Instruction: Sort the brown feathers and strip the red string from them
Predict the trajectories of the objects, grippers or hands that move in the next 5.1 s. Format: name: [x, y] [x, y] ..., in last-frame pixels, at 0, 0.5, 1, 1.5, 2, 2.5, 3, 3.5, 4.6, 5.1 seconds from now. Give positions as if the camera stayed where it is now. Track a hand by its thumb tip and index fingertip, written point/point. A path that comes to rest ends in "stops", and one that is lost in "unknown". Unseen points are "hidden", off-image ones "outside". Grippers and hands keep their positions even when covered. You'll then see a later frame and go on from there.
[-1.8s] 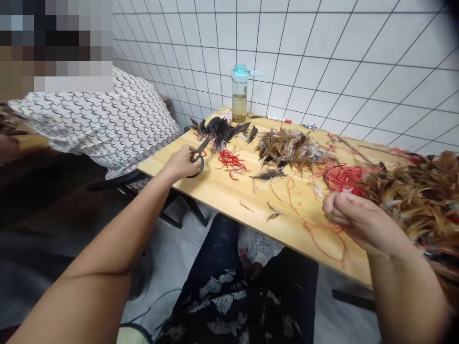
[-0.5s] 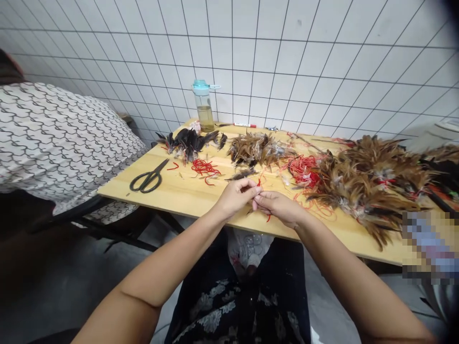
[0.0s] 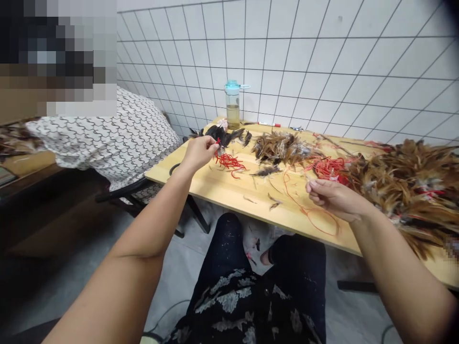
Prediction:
small bunch of brown feathers: [308, 181] [293, 167] [293, 163] [291, 163] [288, 164] [283, 167] [289, 162] [285, 163] [284, 163] [280, 166]
left hand: [218, 146]/[216, 149] [224, 148]/[224, 144] [266, 165]/[267, 165] [275, 166]/[273, 166] [273, 160]/[273, 162] [284, 164]/[280, 168] [277, 151]/[277, 152] [285, 160]/[283, 162] stops
right hand: [308, 181]/[310, 190] [291, 168]/[295, 175] [291, 158]/[292, 166] [292, 163]/[290, 168] [287, 166]/[285, 162] [282, 169]/[281, 172] [290, 162]/[287, 169] [285, 165]/[283, 171] [284, 167]/[283, 172] [280, 169]/[278, 170]

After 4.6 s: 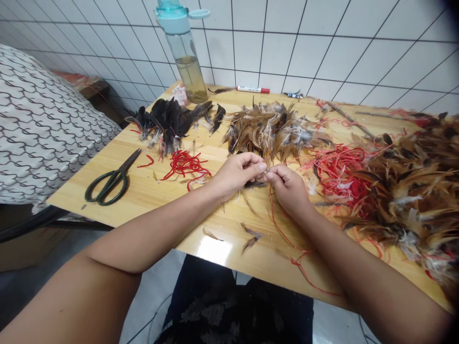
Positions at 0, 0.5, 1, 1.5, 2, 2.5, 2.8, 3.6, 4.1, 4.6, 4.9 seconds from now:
small bunch of brown feathers: [267, 169] [261, 173] [269, 171] [270, 170] [267, 175] [265, 177] [265, 176] [263, 181] [277, 167] [270, 174] [262, 170]
small brown-gray feather: [250, 243] [250, 243] [250, 243] [257, 216] [263, 191] hidden hidden hidden hidden hidden hidden
thin brown-gray feather: [250, 230] [250, 230] [250, 230] [256, 209] [261, 189] hidden hidden hidden hidden hidden hidden
left hand: [270, 166]/[263, 168] [270, 166]/[260, 167] [267, 185]/[263, 179] [255, 244]/[253, 235] [258, 194]/[256, 196] [257, 179]/[257, 182] [258, 180]/[258, 180] [263, 177]/[260, 171] [267, 170]/[265, 168] [276, 175]/[268, 173] [270, 160]/[259, 163]
right hand: [268, 174]/[266, 182] [261, 177]/[259, 178] [269, 170]/[268, 178] [270, 170]/[269, 179] [268, 174]/[266, 183] [265, 178]/[262, 185] [263, 179]/[260, 186] [262, 179]/[262, 189] [273, 169]/[275, 179] [268, 178]/[265, 185] [266, 178]/[261, 180]

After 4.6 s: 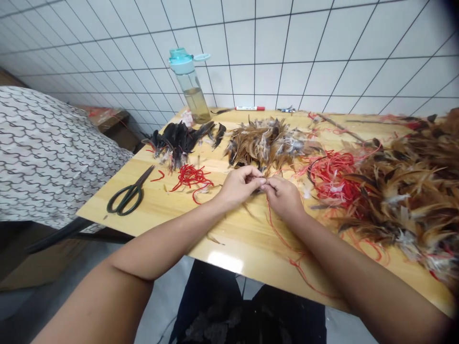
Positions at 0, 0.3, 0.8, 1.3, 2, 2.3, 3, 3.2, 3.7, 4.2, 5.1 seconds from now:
small bunch of brown feathers: [265, 181] [257, 178] [259, 178] [261, 179] [261, 177] [263, 176] [276, 170] [275, 171] [271, 173] [269, 172] [264, 176]
left hand: [269, 181]/[262, 180] [262, 168]/[254, 172] [264, 171]/[256, 173] [268, 176]/[258, 179] [265, 174]/[255, 178] [268, 178]/[257, 180] [238, 172]/[241, 172] [242, 177]/[242, 179] [249, 177]/[246, 179] [253, 177]/[248, 175] [266, 178]/[258, 177]
right hand: [264, 185]/[262, 192] [262, 184]/[258, 187] [260, 185]/[257, 188] [261, 185]/[259, 191] [260, 184]/[258, 184] [262, 182]/[259, 187] [277, 172]/[274, 178] [274, 174]/[272, 180] [272, 175]/[270, 182] [271, 176]/[268, 183] [263, 181]/[262, 189]

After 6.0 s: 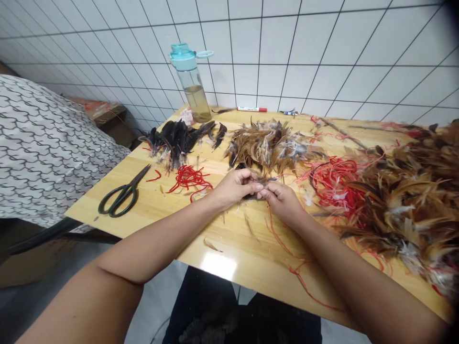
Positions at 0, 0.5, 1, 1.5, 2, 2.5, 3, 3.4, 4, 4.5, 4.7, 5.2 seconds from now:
small bunch of brown feathers: [264, 183] [263, 183] [266, 182] [268, 179] [265, 178] [265, 178] [265, 179] [268, 176] hidden hidden hidden [298, 166]
left hand: [269, 187]/[259, 187] [266, 184]/[259, 185] [258, 190]/[258, 187] [243, 203]/[244, 212] [252, 182]/[256, 182] [263, 178]/[256, 179] [263, 182]/[261, 182] [251, 168]/[250, 165] [300, 181]/[295, 178] [358, 195]/[360, 195] [349, 173]/[349, 168] [249, 154]/[250, 156]
right hand: [261, 191]/[258, 199] [260, 188]/[259, 186] [265, 184]/[264, 192] [267, 181]/[266, 189] [266, 184]/[264, 191] [267, 183]/[264, 190] [262, 187]/[263, 192] [267, 183]/[265, 190] [262, 193]/[255, 192] [265, 184]/[259, 182] [274, 183]/[272, 186] [297, 168]/[292, 175]

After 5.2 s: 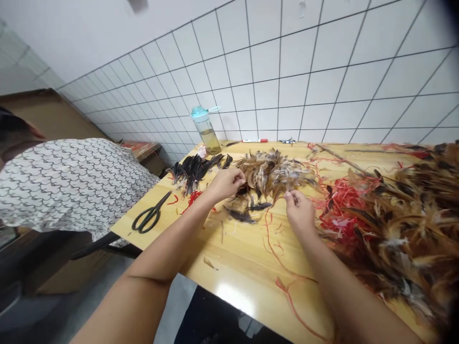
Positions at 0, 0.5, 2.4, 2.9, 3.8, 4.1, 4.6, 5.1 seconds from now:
small bunch of brown feathers: [288, 191] [284, 193] [274, 198] [274, 197] [269, 199] [269, 199] [261, 204] [258, 204]
dark gray feather: [240, 216] [240, 216] hidden [215, 167] stops
left hand: [244, 182]/[245, 183] [242, 199]/[248, 202] unknown
right hand: [286, 193]/[284, 199] [283, 195]/[283, 203] [273, 199]/[276, 206] [273, 201]/[275, 208] [269, 202]/[272, 211] [268, 203]/[271, 211] [261, 207]/[262, 215] [259, 208]/[260, 216]

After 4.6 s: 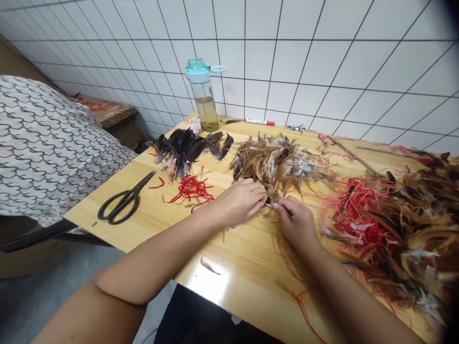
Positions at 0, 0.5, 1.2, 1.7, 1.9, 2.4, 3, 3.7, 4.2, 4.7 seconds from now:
small bunch of brown feathers: [275, 200] [272, 200] [283, 194] [281, 195] [281, 196] [280, 196] [278, 197] stops
small black feather: hidden hidden [258, 193] [258, 193] [258, 193] [262, 209] stops
left hand: [266, 202]/[263, 205] [267, 200]/[265, 201] [242, 185]/[249, 185] [246, 175]/[244, 176] [250, 178]/[248, 179] [243, 178]/[247, 179] [223, 178]/[233, 175] [252, 176]/[243, 177] [271, 197]/[267, 197] [252, 180]/[253, 178]
right hand: [274, 203]/[273, 212] [272, 205]/[271, 214] [282, 198]/[279, 205] [281, 199]/[279, 207] [280, 200]/[279, 208] [279, 200]/[279, 209] [278, 200]/[279, 210] [278, 200]/[277, 208] [274, 202]/[272, 210] [274, 201]/[274, 210]

